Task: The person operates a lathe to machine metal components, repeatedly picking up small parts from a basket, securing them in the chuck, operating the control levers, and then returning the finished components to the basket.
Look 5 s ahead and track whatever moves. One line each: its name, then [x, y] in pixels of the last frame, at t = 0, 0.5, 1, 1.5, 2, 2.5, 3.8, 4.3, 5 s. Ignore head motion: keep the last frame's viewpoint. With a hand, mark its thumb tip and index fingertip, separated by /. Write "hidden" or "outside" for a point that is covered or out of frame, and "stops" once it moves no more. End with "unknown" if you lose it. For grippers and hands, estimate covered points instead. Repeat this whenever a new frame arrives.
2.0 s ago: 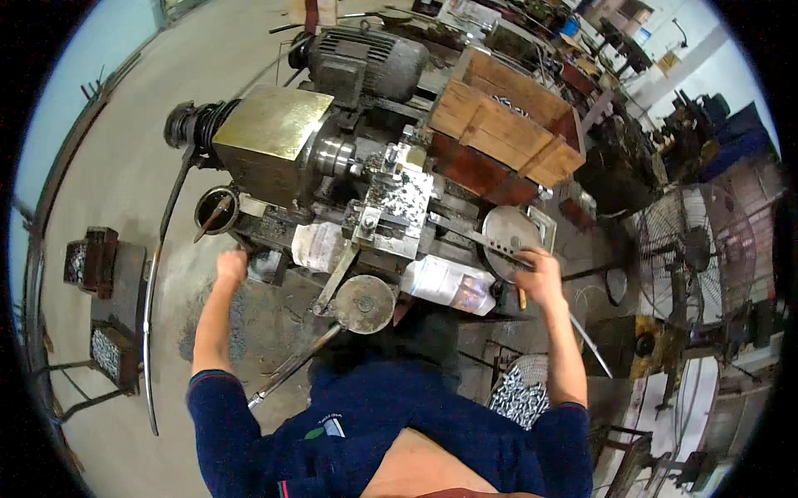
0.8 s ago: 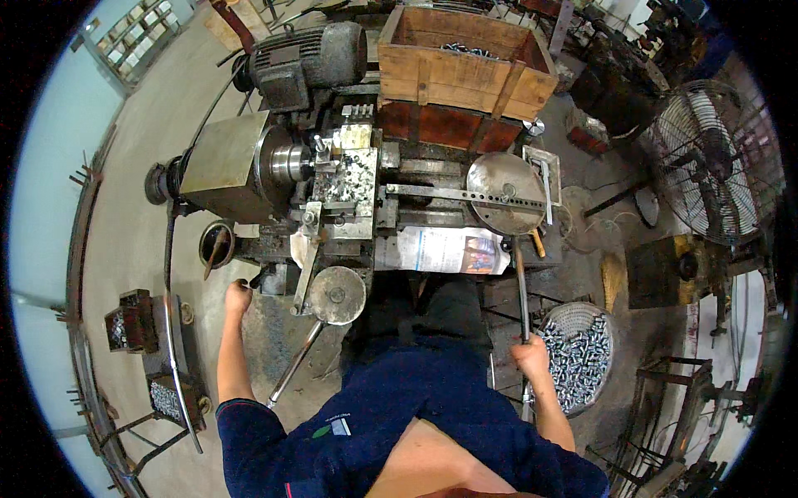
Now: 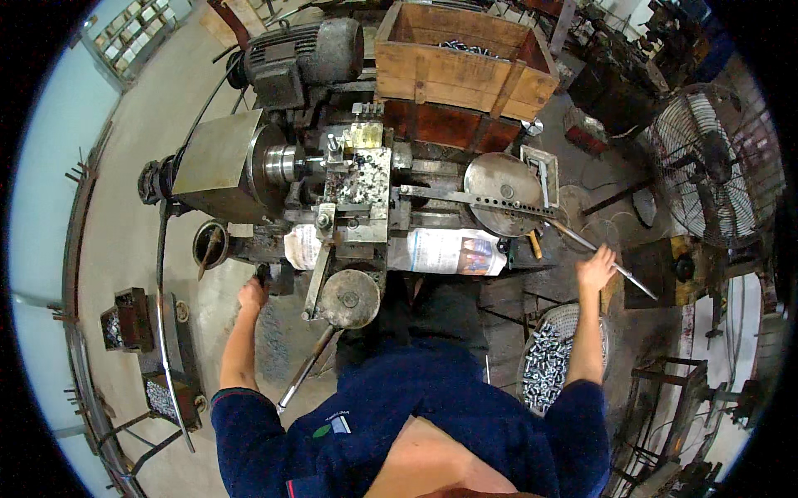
long dark chuck clamping lever: [160, 301] [160, 301] [178, 313] [177, 287] [192, 294] [201, 299] [178, 350] [178, 350] [188, 337]
small steel part: [309, 163] [309, 163] [299, 162] [441, 38] hidden hidden hidden hidden hidden
small steel part: hidden hidden hidden hidden hidden hidden [347, 255] [308, 230] [313, 159]
left hand: [267, 286]/[257, 282] [190, 279]/[184, 270] [198, 329]/[192, 344] [197, 301]/[198, 307] [194, 311]/[190, 309] [198, 318]/[200, 323] [345, 260]/[341, 277] [272, 253]/[279, 258] [201, 344]/[193, 340]
right hand: [584, 263]/[605, 244] [361, 194]/[345, 169] [312, 189]/[308, 180] [435, 71]/[440, 48] [511, 294]/[518, 282] [547, 344]/[551, 338] [369, 304]/[354, 283] [337, 260]/[312, 247] [322, 182]/[316, 171]

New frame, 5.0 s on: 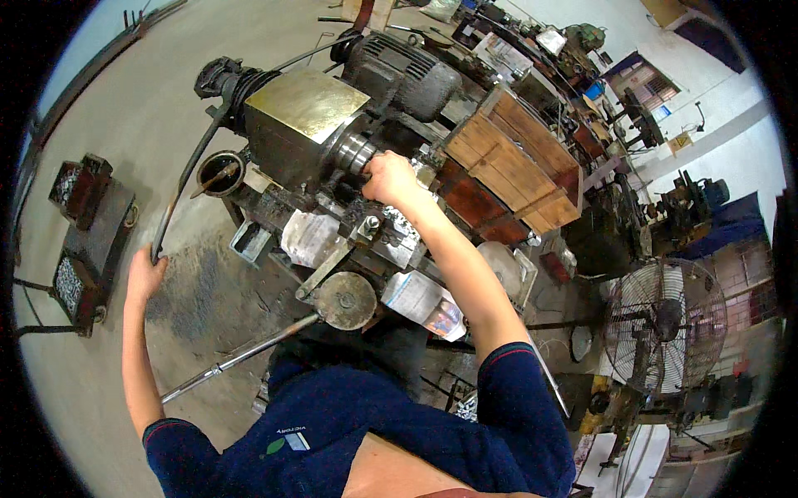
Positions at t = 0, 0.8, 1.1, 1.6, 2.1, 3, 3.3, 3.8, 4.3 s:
long chrome feed lever: [549, 376] [549, 376] [551, 371] [491, 379] [462, 385] [544, 363] stops
long dark chuck clamping lever: [157, 243] [144, 195] [144, 195] [144, 195] [144, 195] [144, 195] [144, 195] [144, 195] [169, 209]
lathe carriage with tool block: [399, 228] [399, 228] [393, 215] [380, 207] [388, 204] [393, 210] [411, 215] stops
small black switch handle: hidden hidden [233, 226] [223, 236] [214, 247] [243, 229] [237, 239] hidden hidden
small steel part: [370, 166] [370, 168] [370, 168] [370, 168] [370, 168] [370, 168] [370, 168] [350, 155] [398, 153]
left hand: [161, 258]/[155, 249] [225, 237]/[220, 233] [228, 233]/[225, 227] [201, 273]/[198, 269] [217, 254]/[216, 250] [243, 244]/[235, 233] [240, 254]/[234, 242] [127, 183]/[122, 177] [171, 235]/[163, 233]
right hand: [372, 189]/[370, 177] [452, 250]/[450, 224] [519, 324]/[527, 305] [485, 404]/[494, 403] [450, 406]/[457, 405] [534, 360]/[548, 357] [498, 336]/[519, 319] [359, 189]/[361, 178] [401, 184]/[410, 175]

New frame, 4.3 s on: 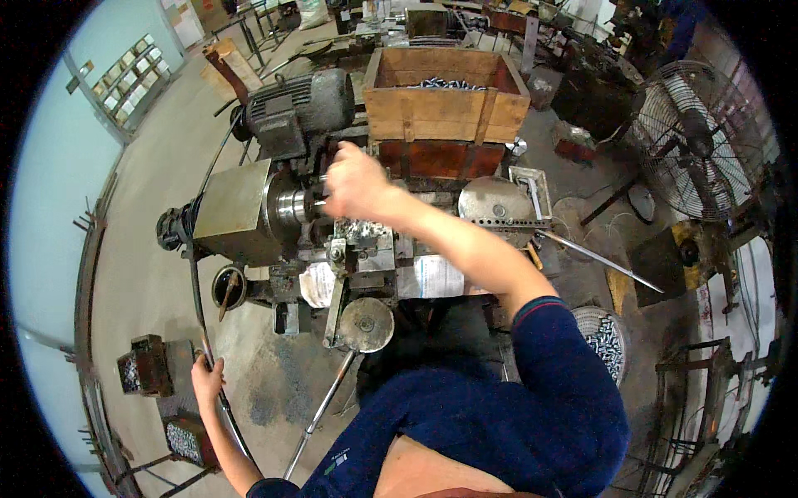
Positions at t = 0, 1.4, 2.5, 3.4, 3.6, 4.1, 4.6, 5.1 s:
long dark chuck clamping lever: [204, 342] [192, 325] [205, 366] [205, 366] [205, 366] [211, 368] [185, 369] [186, 367]
small steel part: hidden hidden [305, 277] [337, 294] [334, 246] [323, 196] [333, 192] [332, 196]
left hand: [219, 359]/[214, 361] [203, 335]/[205, 343] [323, 288]/[326, 292] [330, 304]/[328, 313] [273, 308]/[277, 300] [220, 373]/[206, 365] [185, 375]/[185, 374] [187, 376]/[184, 372]
right hand: [337, 204]/[341, 191] [557, 345]/[557, 341] [376, 334]/[375, 323] [362, 325]/[347, 313] [340, 277]/[330, 264] [323, 222]/[324, 210] stops

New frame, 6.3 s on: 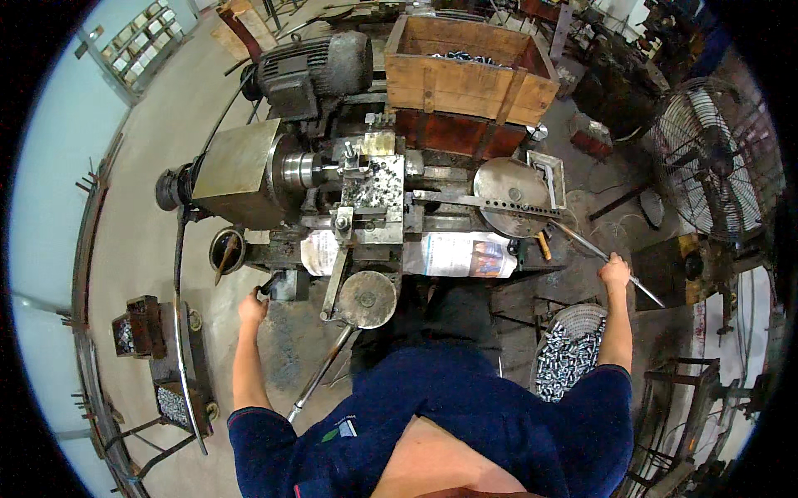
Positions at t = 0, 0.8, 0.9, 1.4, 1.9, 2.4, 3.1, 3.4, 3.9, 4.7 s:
long chrome feed lever: [607, 261] [541, 315] [549, 306] [611, 249] stops
long dark chuck clamping lever: [177, 311] [177, 311] [177, 311] [177, 311] [177, 311] [170, 319] [199, 310] [189, 283] [181, 275] [257, 289]
small black switch handle: [263, 291] [267, 306] [262, 301] [279, 283] [273, 296] hidden hidden hidden hidden hidden
small steel part: [324, 169] [324, 169] [324, 169] [324, 169] [324, 169] [303, 173] [377, 97] hidden hidden hidden
left hand: [267, 301]/[260, 291] [273, 309]/[272, 304] [266, 304]/[262, 300] [288, 283]/[283, 293] [278, 303]/[273, 300] [174, 338]/[170, 342] [216, 330]/[213, 337] [204, 310]/[205, 312] [196, 299]/[183, 303] outside/[318, 489]
right hand: [603, 270]/[611, 260] [534, 341]/[541, 338] [544, 333]/[551, 331] [606, 246]/[610, 246] [554, 238]/[564, 214] [321, 200]/[318, 189] [374, 140]/[372, 128] [449, 193]/[446, 163] [551, 341]/[555, 337] [557, 320]/[563, 319]

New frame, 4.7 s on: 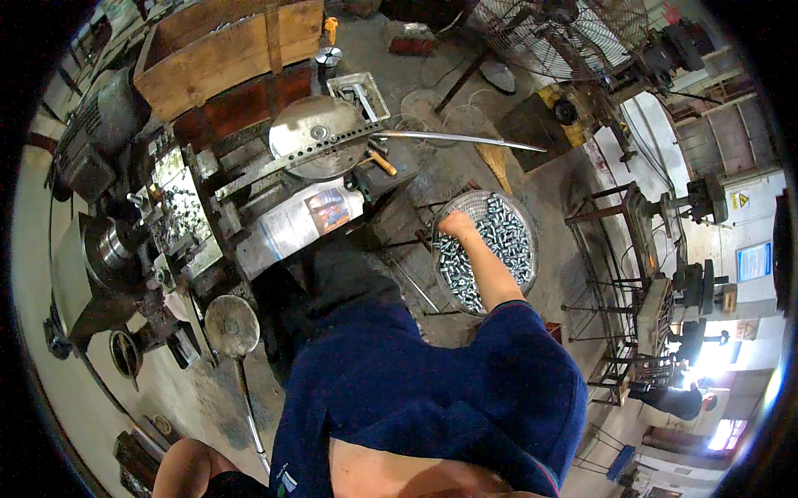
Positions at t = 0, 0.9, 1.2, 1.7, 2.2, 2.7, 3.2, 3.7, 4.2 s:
long dark chuck clamping lever: [112, 398] [112, 398] [112, 398] [112, 398] [112, 398] [112, 398] [112, 398] [151, 456] [139, 474]
small steel part: hidden hidden hidden [256, 253] [201, 285] [167, 292] [131, 229] stops
left hand: outside outside outside [178, 294]/[202, 287] [198, 281]/[215, 287] [168, 286]/[186, 304] [120, 393]/[113, 380] [176, 440]/[172, 441] [150, 467]/[149, 467]
right hand: [443, 226]/[449, 221] [443, 227]/[449, 223] [456, 223]/[457, 219] [307, 287]/[269, 253] [248, 313]/[210, 297] [211, 312]/[183, 302] [155, 241]/[152, 229] stops

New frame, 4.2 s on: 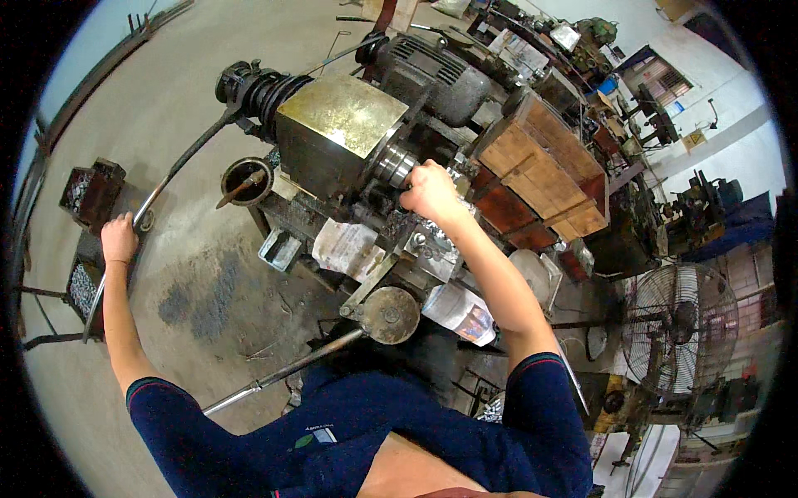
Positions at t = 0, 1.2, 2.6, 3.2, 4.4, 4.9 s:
long chrome feed lever: [572, 377] [528, 376] [563, 365] [573, 371] stops
long dark chuck clamping lever: [132, 224] [166, 206] [166, 206] [166, 206] [194, 210] [193, 190]
lathe carriage with tool block: [433, 245] [399, 212] [392, 214] [441, 230] stops
small steel part: [413, 174] [413, 179] [413, 179] [413, 179] [580, 149] hidden
left hand: [129, 229]/[128, 226] [228, 275]/[227, 271] [264, 250]/[254, 243] [206, 193]/[202, 183] [200, 232]/[197, 236] [191, 212]/[186, 217]
right hand: [409, 197]/[417, 191] [525, 397]/[533, 395] [555, 359]/[570, 353] [447, 222]/[450, 198] [531, 192]/[545, 165] [518, 405]/[523, 400]

